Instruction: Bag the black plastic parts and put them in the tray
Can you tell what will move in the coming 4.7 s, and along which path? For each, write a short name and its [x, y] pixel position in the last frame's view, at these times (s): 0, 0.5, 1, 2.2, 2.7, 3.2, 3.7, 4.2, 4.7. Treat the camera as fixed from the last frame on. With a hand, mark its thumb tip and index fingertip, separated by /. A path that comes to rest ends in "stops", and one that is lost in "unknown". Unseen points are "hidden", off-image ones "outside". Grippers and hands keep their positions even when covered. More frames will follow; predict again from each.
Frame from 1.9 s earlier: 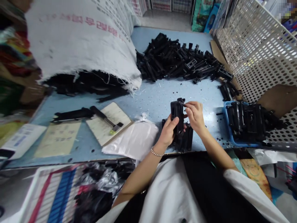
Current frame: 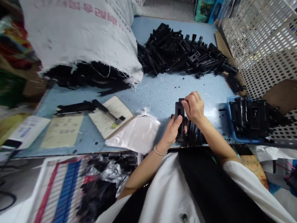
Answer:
black plastic part: [173, 126] [174, 125] [175, 124] [175, 124] [175, 124] [175, 124] [164, 121] [160, 123] [156, 124]
black plastic part: [180, 118] [173, 118] [163, 151] [150, 121] [149, 141] [127, 147] hidden hidden hidden
clear plastic bag: hidden hidden hidden [133, 139] [135, 138] [129, 146] hidden hidden hidden
left hand: [181, 115]/[184, 117] [172, 113]/[177, 115] [167, 134]/[173, 152] [135, 139]/[142, 137] [131, 139]/[133, 125] [131, 166]/[135, 154] [107, 177]/[112, 175] [145, 132]/[144, 134] [144, 135]/[138, 136]
right hand: [182, 102]/[182, 102] [176, 132]/[178, 132] [177, 145]/[170, 137] [153, 128]/[152, 130] [158, 140]/[152, 154] [155, 151]/[147, 141] [171, 118]/[167, 114] [160, 134]/[159, 133] [158, 133]/[159, 134]

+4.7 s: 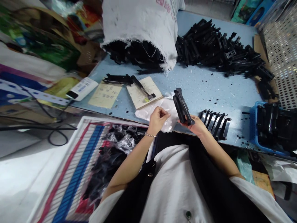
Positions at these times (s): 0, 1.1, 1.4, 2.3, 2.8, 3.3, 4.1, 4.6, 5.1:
black plastic part: [182, 108] [193, 119] [189, 123] hidden hidden hidden hidden hidden hidden
black plastic part: [204, 119] [204, 119] [204, 119] [198, 121] [191, 105] [184, 100] [182, 121] [170, 118] hidden
black plastic part: [213, 124] [213, 124] [213, 124] [213, 124] [213, 124] [213, 124] [213, 124] [213, 124] [206, 124]
clear plastic bag: [163, 114] [165, 112] [169, 112] hidden hidden hidden hidden hidden hidden
left hand: [170, 115]/[165, 114] [170, 118]/[175, 108] [176, 126]/[184, 112] unknown
right hand: [183, 116]/[183, 117] [195, 128]/[193, 130] [190, 127]/[189, 130] [204, 113]/[198, 111] [192, 115]/[190, 112] [183, 111]/[182, 112] [187, 129]/[182, 133] [182, 128]/[178, 128] [212, 116]/[206, 113]

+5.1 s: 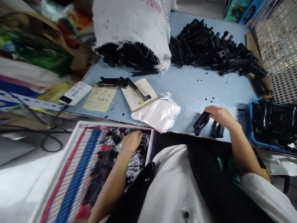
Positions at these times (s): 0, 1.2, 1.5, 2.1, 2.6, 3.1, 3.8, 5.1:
black plastic part: [201, 123] [179, 119] [170, 116] hidden hidden hidden hidden hidden
black plastic part: [218, 129] [218, 129] [218, 129] [219, 126] [208, 117] [175, 102] [177, 104] [181, 127]
clear plastic bag: [159, 115] [160, 114] [169, 114] hidden hidden hidden hidden hidden
left hand: [144, 135]/[144, 136] [160, 115]/[165, 104] [172, 128]/[179, 117] unknown
right hand: [208, 114]/[202, 112] [185, 126]/[182, 129] [174, 124]/[174, 127] [226, 121]/[224, 118] [210, 122]/[209, 121] [178, 107]/[178, 110] [178, 110]/[179, 112] [186, 129]/[181, 134]

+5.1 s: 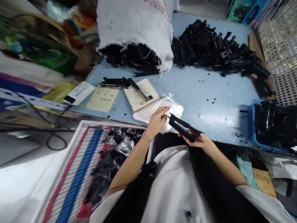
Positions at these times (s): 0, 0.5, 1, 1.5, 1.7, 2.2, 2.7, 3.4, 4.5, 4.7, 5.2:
black plastic part: [183, 128] [181, 114] [140, 147] hidden hidden hidden hidden hidden hidden hidden hidden
clear plastic bag: [166, 114] [181, 112] [139, 148] hidden hidden hidden hidden hidden hidden hidden hidden
bunch of black plastic parts: hidden hidden [203, 56] [203, 56] [203, 56] [203, 60] [200, 82] [197, 83] [199, 79] stops
left hand: [164, 115]/[170, 108] [171, 132]/[180, 128] [141, 150]/[146, 144] unknown
right hand: [187, 130]/[183, 135] [181, 121]/[182, 120] [175, 131]/[173, 134] [208, 91]/[206, 91] [221, 65]/[223, 62] [225, 52]/[227, 55] [207, 74]/[207, 72] [217, 90]/[215, 87] [219, 109]/[213, 115] [221, 107]/[210, 115] [204, 106]/[200, 108]

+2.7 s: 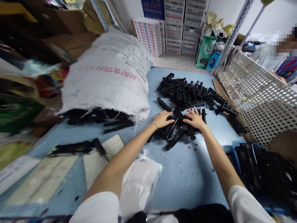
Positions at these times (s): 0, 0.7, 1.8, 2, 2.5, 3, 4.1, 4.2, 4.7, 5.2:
bunch of black plastic parts: [179, 126] [175, 132] [171, 163] stops
black plastic part: hidden hidden [186, 192] [187, 183] [187, 188] hidden [195, 197] stops
black plastic part: hidden [171, 166] [171, 166] [171, 166] [171, 166] [161, 172] [183, 183] [194, 183] stops
black plastic part: hidden hidden [183, 149] [183, 149] [183, 149] [183, 149] [184, 132] [183, 139] [179, 177] [170, 173]
left hand: [173, 120]/[172, 112] [173, 137]/[168, 130] [189, 195]/[188, 182] [188, 184]/[185, 172] [190, 173]/[185, 166] [163, 168]/[166, 157] [181, 169]/[180, 162] [177, 163]/[178, 156] [179, 172]/[181, 163] [169, 160]/[169, 158]
right hand: [184, 120]/[183, 116] [194, 146]/[191, 140] [198, 185]/[195, 182] [200, 174]/[192, 180] [183, 171]/[180, 169] [168, 178]/[170, 170] [182, 137]/[186, 134] [182, 139]/[183, 140] [184, 165]/[186, 159] [172, 189]/[177, 188]

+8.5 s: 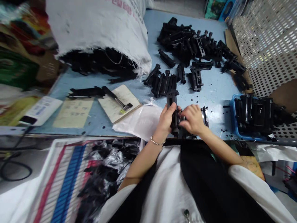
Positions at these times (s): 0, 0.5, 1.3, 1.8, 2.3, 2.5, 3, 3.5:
black plastic part: [173, 111] [172, 119] [167, 105] [146, 109] [152, 107] [148, 129] [129, 128] hidden
left hand: [178, 102]/[178, 105] [167, 109]/[173, 117] [154, 123]/[155, 127] [146, 122]/[148, 120] [142, 120]/[148, 113] [142, 123]/[147, 112] [147, 143]/[150, 132] [111, 154]/[113, 154]
right hand: [180, 116]/[180, 116] [198, 118]/[197, 112] [174, 117]/[174, 115] [158, 115]/[157, 117] [164, 118]/[163, 116] [169, 128]/[164, 137] [157, 140]/[153, 128] [181, 114]/[175, 115]

